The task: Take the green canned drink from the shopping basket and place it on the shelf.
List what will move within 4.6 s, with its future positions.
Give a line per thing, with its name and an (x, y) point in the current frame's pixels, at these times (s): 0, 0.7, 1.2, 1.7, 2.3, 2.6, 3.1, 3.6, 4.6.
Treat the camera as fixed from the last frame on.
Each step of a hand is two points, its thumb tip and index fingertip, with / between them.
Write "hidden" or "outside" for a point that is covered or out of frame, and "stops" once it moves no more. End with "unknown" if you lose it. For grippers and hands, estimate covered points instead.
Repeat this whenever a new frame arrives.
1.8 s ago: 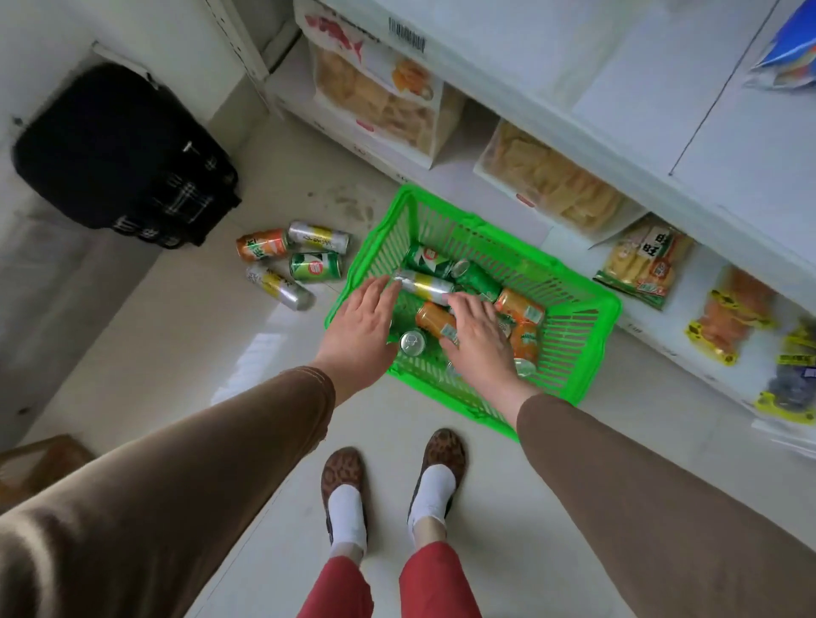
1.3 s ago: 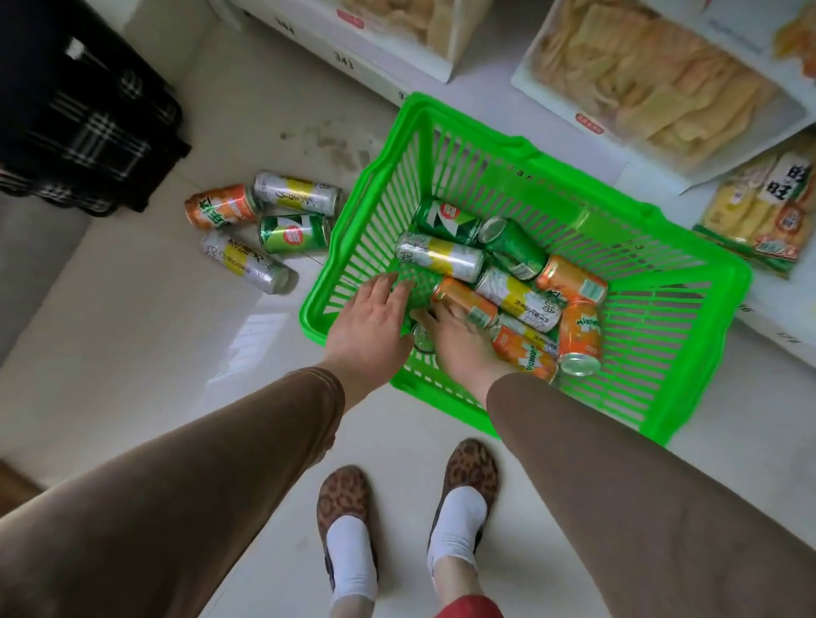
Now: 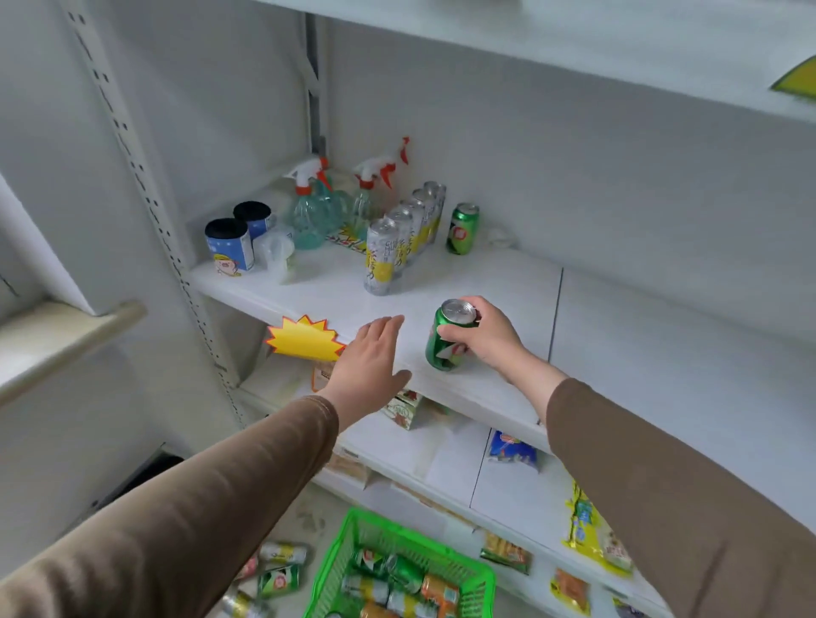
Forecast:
green soda can: (450, 335) (452, 258) (451, 245) (452, 238) stops
green soda can: hidden hidden hidden hidden outside outside outside outside (386, 460)
left hand: (409, 369)/(398, 314) (434, 294)/(422, 259) (438, 292)/(430, 256) (427, 307)/(415, 268) (380, 417)/(373, 365) (344, 548)/(343, 487) outside/(327, 592) outside/(332, 595) (371, 472)/(360, 404)
right hand: (437, 330)/(452, 308) (437, 265)/(459, 265) (437, 249)/(458, 250) (449, 276)/(465, 258) (402, 404)/(406, 364) (382, 528)/(381, 489) outside/(367, 587) outside/(337, 616) (396, 420)/(417, 403)

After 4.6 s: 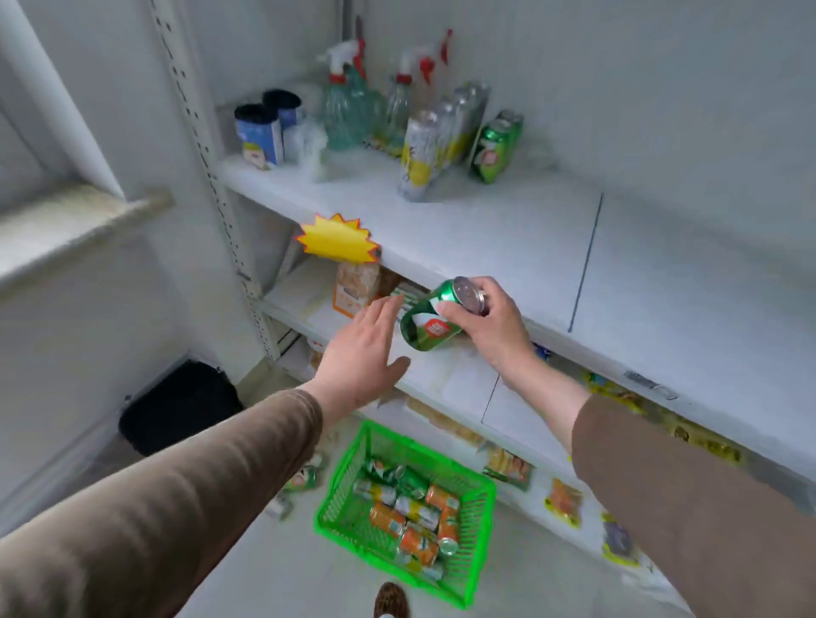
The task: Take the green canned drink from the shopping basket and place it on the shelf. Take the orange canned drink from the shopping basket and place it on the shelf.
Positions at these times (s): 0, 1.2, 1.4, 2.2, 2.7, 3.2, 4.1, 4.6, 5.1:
green soda can: (442, 313) (479, 161) stops
orange soda can: (418, 545) (418, 545) (418, 545) (418, 545) (418, 545) (418, 545) (427, 492) (490, 322) (526, 223)
left hand: (407, 358)/(398, 294) (456, 212)/(450, 174) (458, 213)/(452, 173) (433, 302)/(430, 252) (397, 464)/(398, 412) (384, 534)/(386, 493) (392, 509)/(391, 472) (428, 364)/(423, 306) (483, 249)/(479, 203)
right hand: (437, 304)/(456, 295) (467, 150)/(494, 155) (468, 149)/(493, 153) (459, 277)/(477, 249) (439, 450)/(449, 418) (427, 537)/(431, 511) (426, 504)/(441, 482) (485, 323)/(514, 296) (512, 215)/(541, 202)

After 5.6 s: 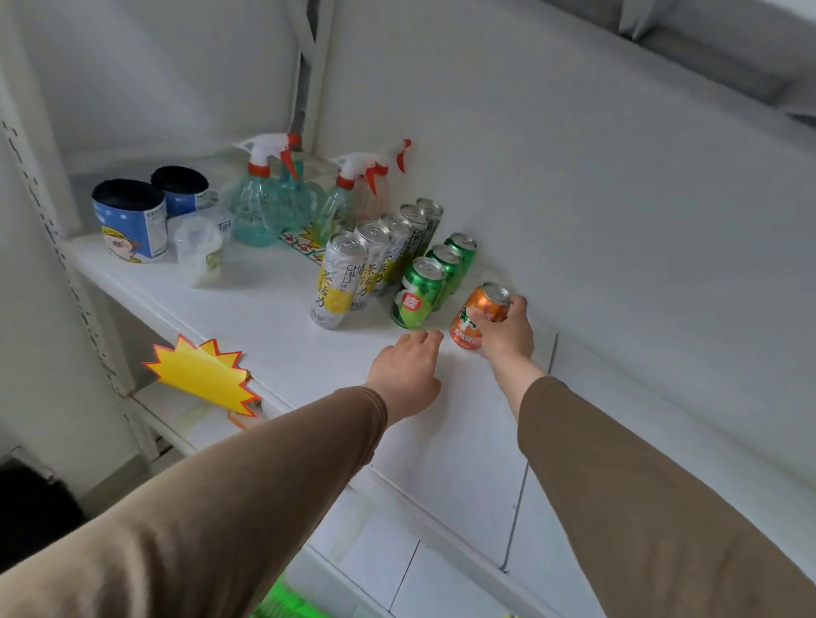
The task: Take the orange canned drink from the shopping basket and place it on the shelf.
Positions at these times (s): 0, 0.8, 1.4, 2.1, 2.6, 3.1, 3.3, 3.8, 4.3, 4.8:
orange soda can: (479, 316) (488, 285) (494, 282) stops
orange soda can: outside outside outside outside outside outside outside outside (444, 575) (464, 358)
left hand: (434, 374)/(438, 329) (447, 362)/(448, 321) (382, 435)/(388, 374) outside outside outside outside outside (347, 586)/(364, 483) (426, 395)/(427, 341)
right hand: (465, 306)/(498, 298) (475, 292)/(523, 273) (410, 422)/(451, 369) outside outside outside outside outside (441, 613)/(409, 507) (441, 369)/(469, 340)

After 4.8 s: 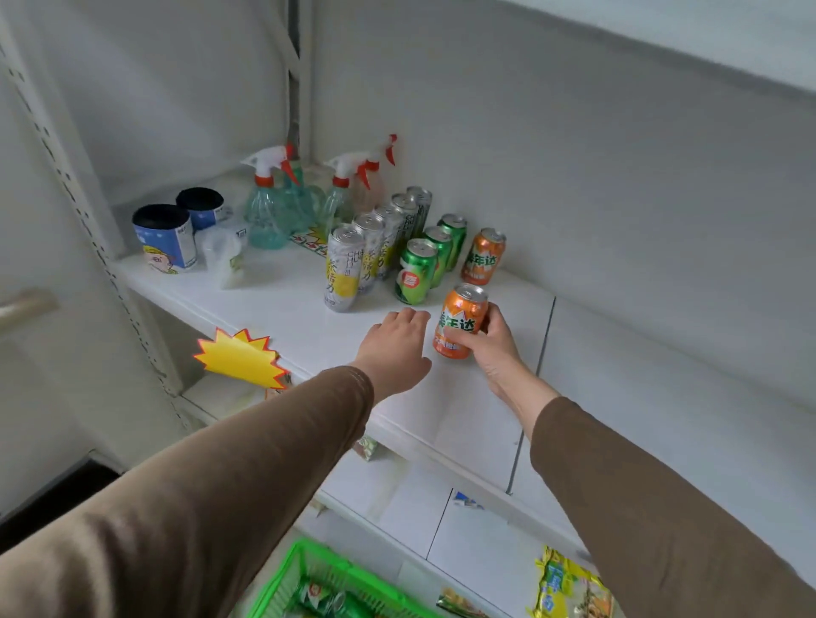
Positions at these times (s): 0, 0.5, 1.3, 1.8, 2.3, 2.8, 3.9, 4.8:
orange soda can: (460, 321) (474, 282) (473, 274) stops
slim silver and yellow can: outside outside outside outside outside outside outside (380, 428)
left hand: (428, 355)/(425, 310) (450, 332)/(445, 297) (432, 349)/(423, 306) (350, 523)/(349, 451) outside outside outside (300, 495)/(299, 412)
right hand: (440, 333)/(464, 306) (458, 294)/(486, 271) (449, 328)/(478, 296) (374, 510)/(403, 449) outside outside outside (397, 411)/(367, 434)

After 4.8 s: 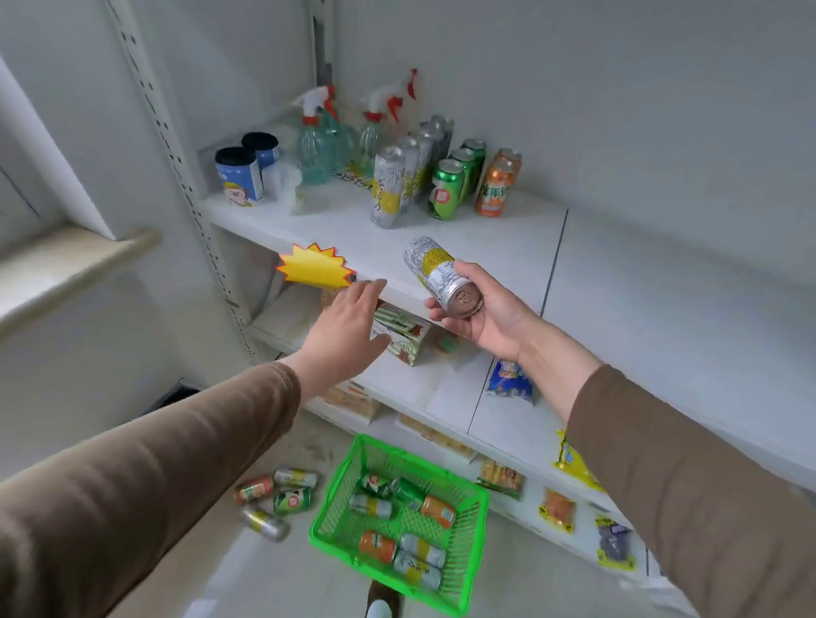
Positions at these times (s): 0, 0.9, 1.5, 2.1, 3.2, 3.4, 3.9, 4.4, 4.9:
slim silver and yellow can: (442, 276) (384, 204) (369, 199) (375, 204) stops
left hand: (388, 333)/(380, 278) (363, 243)/(356, 195) (349, 234)/(347, 189) (341, 238)/(339, 194) (359, 316)/(351, 268) (369, 386)/(361, 334) (364, 518)/(360, 472) (363, 523)/(360, 488) (357, 522)/(352, 490)
right hand: (454, 264)/(430, 290) (373, 197)/(401, 189) (359, 197)/(387, 184) (352, 229)/(383, 224) (381, 304)/(396, 270) (398, 371)/(405, 333) (406, 501)/(405, 474) (384, 515)/(383, 496) (362, 526)/(371, 512)

